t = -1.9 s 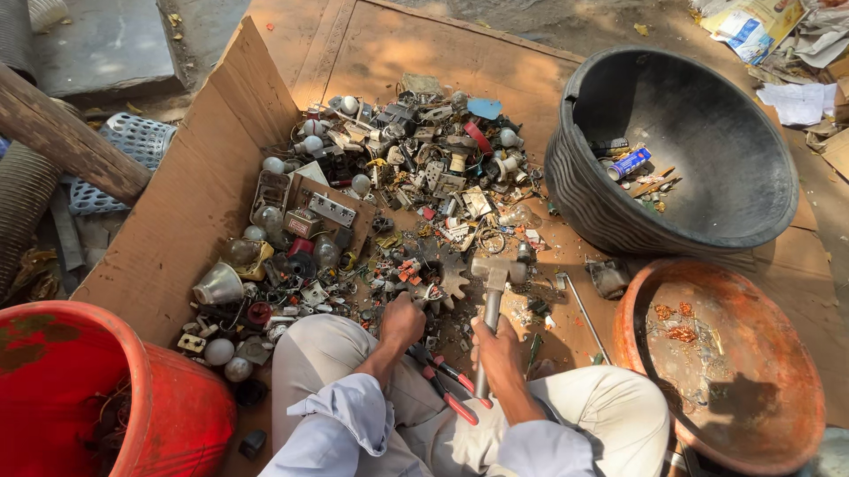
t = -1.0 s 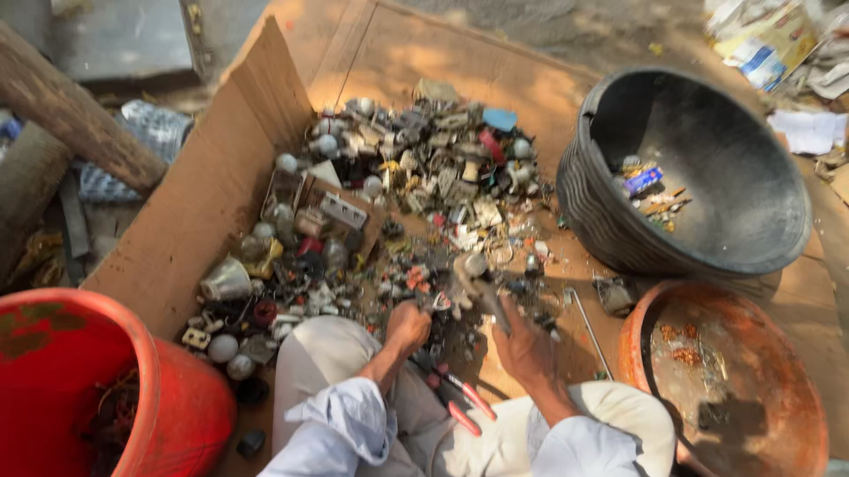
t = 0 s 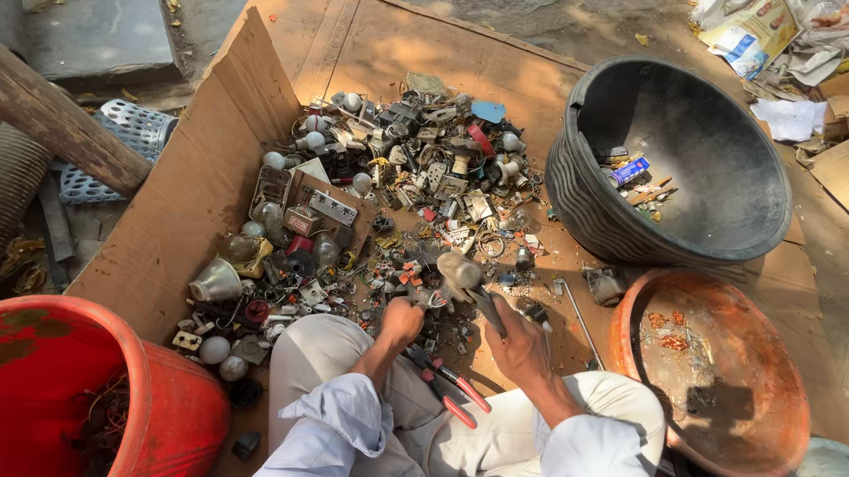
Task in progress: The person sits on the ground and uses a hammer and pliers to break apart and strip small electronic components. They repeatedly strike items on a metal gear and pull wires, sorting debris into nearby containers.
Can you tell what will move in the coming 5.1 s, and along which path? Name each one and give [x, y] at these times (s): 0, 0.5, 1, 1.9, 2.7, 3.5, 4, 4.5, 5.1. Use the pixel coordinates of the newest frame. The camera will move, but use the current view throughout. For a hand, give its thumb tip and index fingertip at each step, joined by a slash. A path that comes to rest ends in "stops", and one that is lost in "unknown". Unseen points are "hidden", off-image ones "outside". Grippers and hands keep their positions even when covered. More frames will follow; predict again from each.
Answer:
metal hammer: [476, 294] [480, 299] [487, 307] [483, 358] hidden [462, 349] stops
small white wired component: [432, 299] [430, 297] [432, 296] [461, 316] [460, 344] [459, 334] [458, 336] [458, 325] [458, 312]
left hand: [421, 306]/[416, 311] [422, 299]/[420, 302] [421, 299]/[416, 304] [445, 316]/[448, 325] [469, 351]/[476, 326] [447, 325]/[447, 348] [461, 342]/[463, 349] [476, 429]/[484, 428] [453, 312]/[452, 310]
right hand: [490, 327]/[496, 300] [497, 332]/[502, 298] [495, 335]/[504, 307] [479, 342]/[488, 311] [457, 343]/[460, 333] [476, 322]/[480, 327] [479, 318]/[479, 323] [569, 296]/[564, 295] [470, 311]/[463, 306]

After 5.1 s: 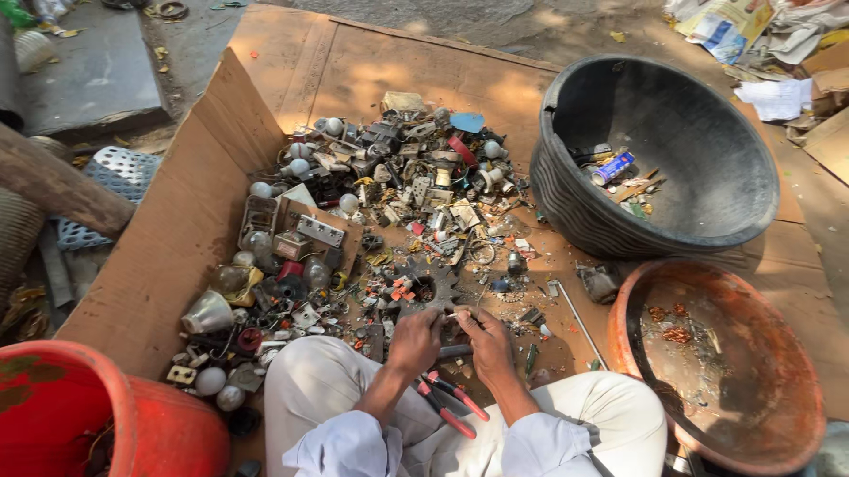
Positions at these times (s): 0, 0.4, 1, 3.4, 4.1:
metal hammer: [458, 350] [458, 350] [452, 349] [470, 312] [449, 293]
small white wired component: [448, 315] [444, 331] [429, 317] [422, 313] hidden
left hand: [443, 316]/[442, 314] [442, 340]/[438, 344] [419, 335]/[416, 337] [409, 321]/[404, 329] [408, 325]/[407, 329]
right hand: [460, 313]/[453, 309] [454, 304]/[457, 331] [458, 334]/[476, 334] [466, 325]/[478, 321] [453, 314]/[472, 317]

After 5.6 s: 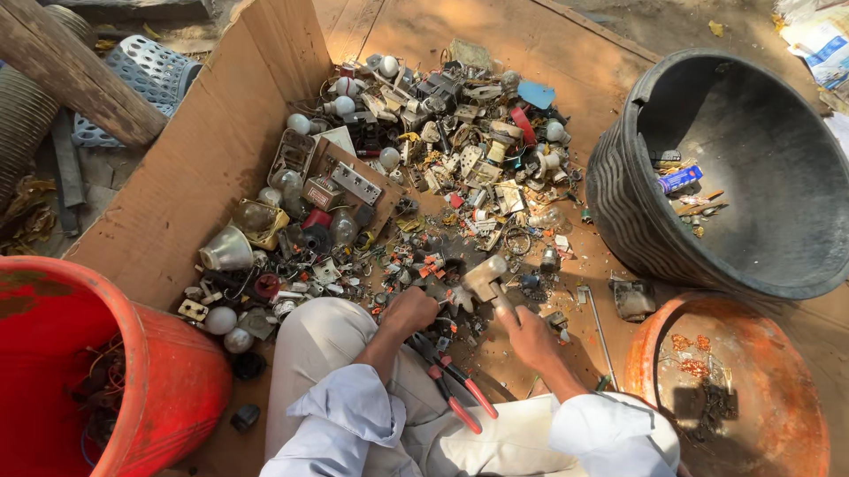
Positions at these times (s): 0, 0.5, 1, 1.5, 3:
metal hammer: [497, 293] [506, 334] stops
small white wired component: [444, 302] [478, 312] [476, 328] [475, 321] [470, 318]
left hand: [428, 309]/[426, 313] [466, 318]/[455, 324] [467, 335]/[466, 331] [466, 325]/[461, 323] [468, 317]/[467, 310]
right hand: [500, 310]/[512, 329] [501, 322]/[501, 315] [496, 317]/[487, 321] [496, 317]/[481, 317] [476, 319]/[468, 315]

